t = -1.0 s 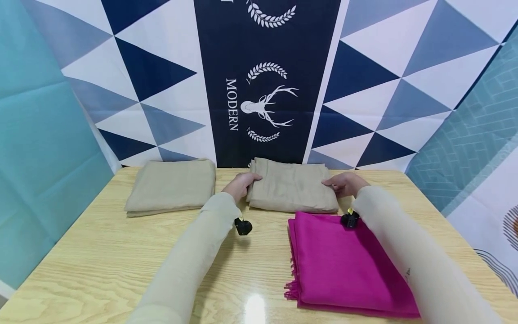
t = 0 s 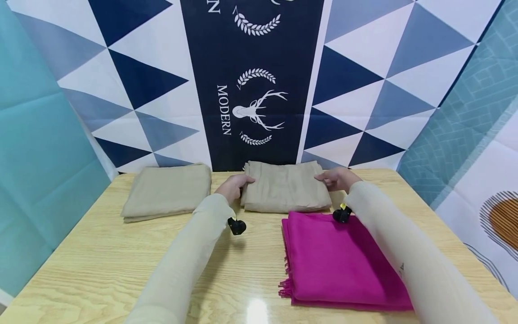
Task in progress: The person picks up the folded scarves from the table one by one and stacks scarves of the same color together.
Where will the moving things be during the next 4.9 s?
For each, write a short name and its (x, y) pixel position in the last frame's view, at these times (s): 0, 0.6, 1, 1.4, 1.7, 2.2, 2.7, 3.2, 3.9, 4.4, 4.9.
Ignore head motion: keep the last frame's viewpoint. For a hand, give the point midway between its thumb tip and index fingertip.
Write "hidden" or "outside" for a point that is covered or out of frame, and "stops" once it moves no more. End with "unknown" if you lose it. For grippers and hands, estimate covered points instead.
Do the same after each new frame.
folded beige scarf: (285, 187) (282, 185) (274, 180) (265, 175) (258, 174) (250, 177) (245, 177) (243, 180) (237, 185) (234, 187) (227, 190)
left hand: (261, 181) (258, 178) (250, 174) (242, 168) (233, 168) (224, 170) (216, 170) (211, 173) (203, 178) (200, 181) (191, 184)
right hand: (327, 178) (324, 175) (320, 171) (310, 166) (305, 166) (299, 166) (294, 165) (292, 168) (286, 171) (283, 173) (274, 174)

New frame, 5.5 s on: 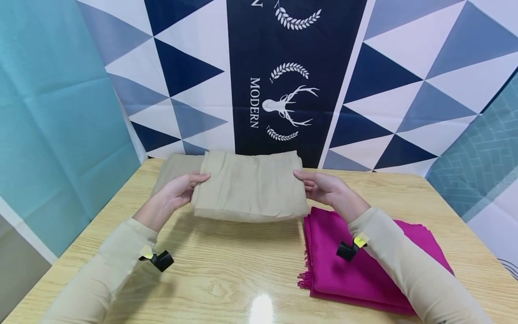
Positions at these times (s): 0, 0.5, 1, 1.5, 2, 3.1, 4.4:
folded beige scarf: (250, 185) (247, 188) (247, 193) (246, 198) (244, 205) (241, 220) (238, 236)
left hand: (219, 175) (215, 178) (214, 183) (213, 188) (213, 194) (210, 207) (207, 220)
right hand: (302, 173) (299, 175) (299, 180) (298, 184) (298, 192) (294, 208) (291, 226)

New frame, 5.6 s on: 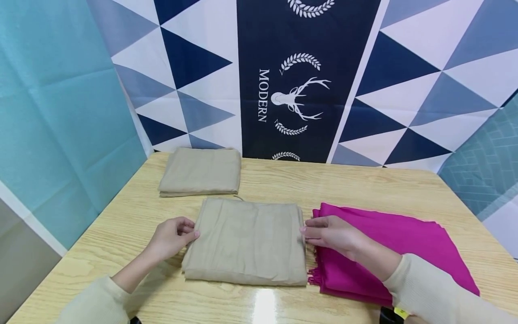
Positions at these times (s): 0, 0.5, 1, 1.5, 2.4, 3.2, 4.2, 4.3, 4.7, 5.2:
folded beige scarf: (202, 171) (202, 171) (202, 171) (202, 171) (206, 173) (219, 173) (242, 174) (244, 174) (249, 175) (258, 176)
left hand: (205, 232) (208, 222) (197, 196) (187, 173) (185, 177) (201, 175) (225, 180) (227, 180) (232, 180) (240, 181)
right hand: (311, 227) (306, 219) (293, 200) (278, 183) (267, 170) (268, 168) (280, 169) (281, 169) (290, 168) unknown

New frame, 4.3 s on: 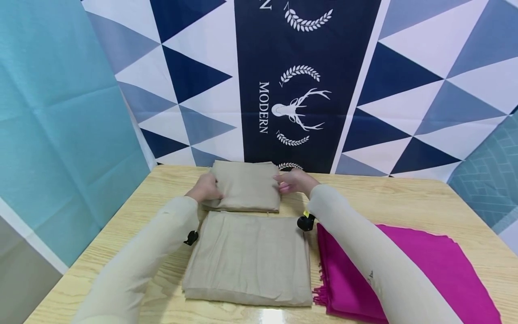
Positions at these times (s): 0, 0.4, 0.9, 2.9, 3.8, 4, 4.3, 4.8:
folded beige scarf: (244, 185) (250, 186) (258, 186) (274, 187) stops
left hand: (229, 190) (234, 191) (242, 191) (252, 183) (259, 180) stops

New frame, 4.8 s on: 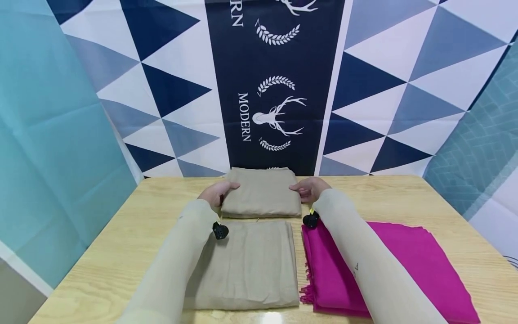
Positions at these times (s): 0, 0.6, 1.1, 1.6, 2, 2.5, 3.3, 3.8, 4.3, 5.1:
folded beige scarf: (261, 193) (262, 193) (262, 193) (261, 193) (261, 193) (261, 194) (260, 193) (258, 196) (252, 197) (250, 199)
left hand: (245, 188) (245, 188) (246, 188) (244, 186) (243, 184) (244, 184) (241, 184) (238, 183) (231, 187) (228, 189)
right hand: (301, 189) (299, 187) (298, 187) (300, 186) (302, 183) (301, 183) (300, 182) (299, 182) (292, 186) (290, 186)

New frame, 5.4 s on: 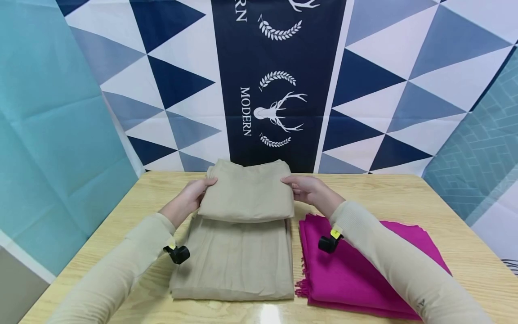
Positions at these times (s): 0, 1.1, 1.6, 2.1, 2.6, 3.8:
folded beige scarf: (248, 192) (244, 197) (240, 199) (239, 202) (238, 206) (239, 213)
left hand: (227, 182) (222, 186) (219, 188) (217, 191) (214, 194) (217, 199)
right hand: (291, 181) (288, 186) (285, 187) (284, 190) (284, 192) (285, 200)

